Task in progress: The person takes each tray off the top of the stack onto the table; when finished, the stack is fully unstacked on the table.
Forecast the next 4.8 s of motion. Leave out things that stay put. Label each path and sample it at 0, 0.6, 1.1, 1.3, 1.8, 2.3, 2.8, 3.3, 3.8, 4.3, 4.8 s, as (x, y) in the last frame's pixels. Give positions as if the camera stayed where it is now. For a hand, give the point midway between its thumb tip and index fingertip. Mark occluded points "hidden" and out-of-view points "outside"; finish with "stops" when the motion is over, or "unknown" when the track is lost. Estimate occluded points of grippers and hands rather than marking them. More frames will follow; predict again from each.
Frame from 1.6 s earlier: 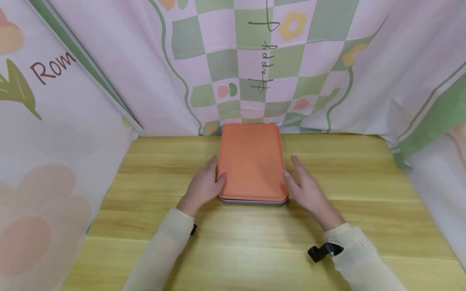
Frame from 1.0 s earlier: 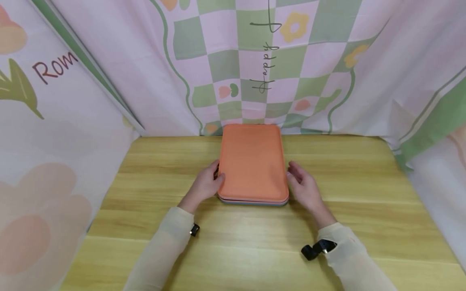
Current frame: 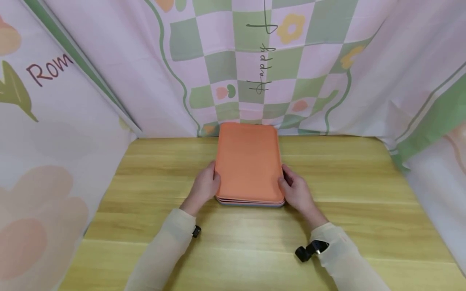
orange tray: (248, 161) (233, 160) (218, 162) (210, 163) (194, 161) (177, 162) (168, 166) (159, 168) stops
left hand: (228, 166) (211, 164) (194, 166) (186, 167) (169, 168) (153, 171) (144, 174) (136, 176) (136, 176) (137, 176) (141, 164)

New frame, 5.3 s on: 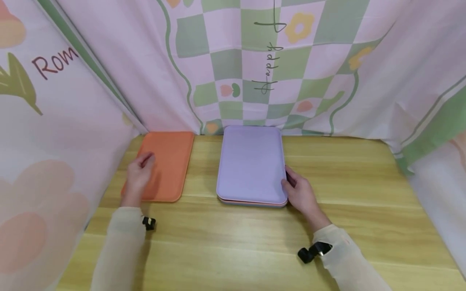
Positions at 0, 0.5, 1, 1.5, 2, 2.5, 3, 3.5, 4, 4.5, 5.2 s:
purple tray: (252, 163) (252, 163) (252, 163) (252, 163) (252, 163) (250, 163) (245, 163) (236, 163) (225, 163) (219, 164) (214, 164)
left hand: (162, 154) (184, 154) (209, 161) (226, 168) (230, 171) (229, 171) (223, 172) (213, 172) (204, 172) (196, 173) (192, 172)
right hand: (294, 172) (294, 173) (294, 173) (294, 172) (294, 173) (292, 173) (286, 172) (276, 171) (266, 172) (259, 172) (254, 173)

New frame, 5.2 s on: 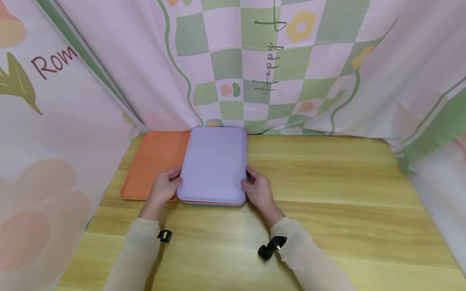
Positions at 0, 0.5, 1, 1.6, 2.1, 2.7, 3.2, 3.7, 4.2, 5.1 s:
purple tray: (214, 164) (214, 164) (215, 165) (224, 163) (232, 162) (251, 163) (271, 166) (283, 169) stops
right hand: (254, 173) (254, 173) (256, 172) (264, 169) (273, 168) (294, 170) (316, 174) (327, 177) stops

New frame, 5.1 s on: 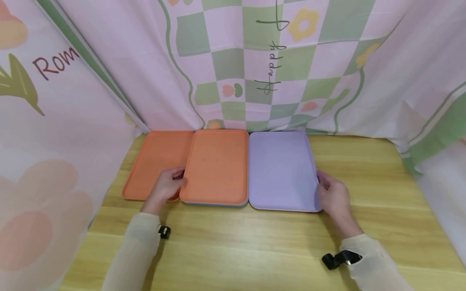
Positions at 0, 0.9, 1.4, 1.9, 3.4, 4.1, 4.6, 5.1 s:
orange tray: (217, 166) (217, 166) (217, 166) (217, 166) (217, 166) (220, 165) (225, 166) (230, 166)
right hand: (328, 177) (306, 166) (286, 165) (268, 167) (257, 171) (261, 169) (266, 170) (272, 169)

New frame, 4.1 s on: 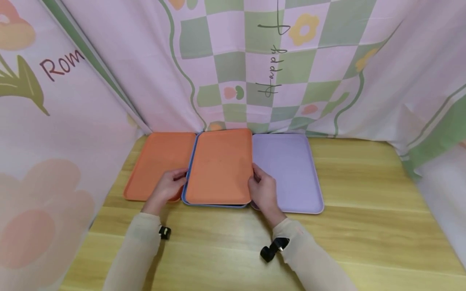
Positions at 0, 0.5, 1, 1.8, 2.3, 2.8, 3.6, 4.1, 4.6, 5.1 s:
orange tray: (221, 167) (226, 167) (231, 167) (247, 168) (262, 168) (282, 169) (312, 171) (329, 171) (347, 174) (359, 177)
right hand: (262, 170) (267, 172) (272, 170) (291, 171) (307, 171) (326, 172) (361, 177) (379, 179) (398, 184) (412, 187)

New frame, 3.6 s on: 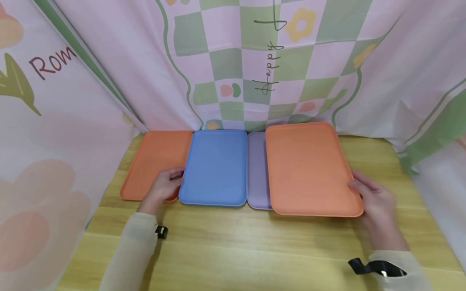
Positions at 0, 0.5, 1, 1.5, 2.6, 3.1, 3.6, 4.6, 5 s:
orange tray: (309, 169) (327, 169) (345, 172) (357, 175) (354, 174) stops
right hand: (358, 175) (377, 176) (396, 182) (409, 184) (403, 181) (404, 181) (403, 178) (377, 164) (350, 160)

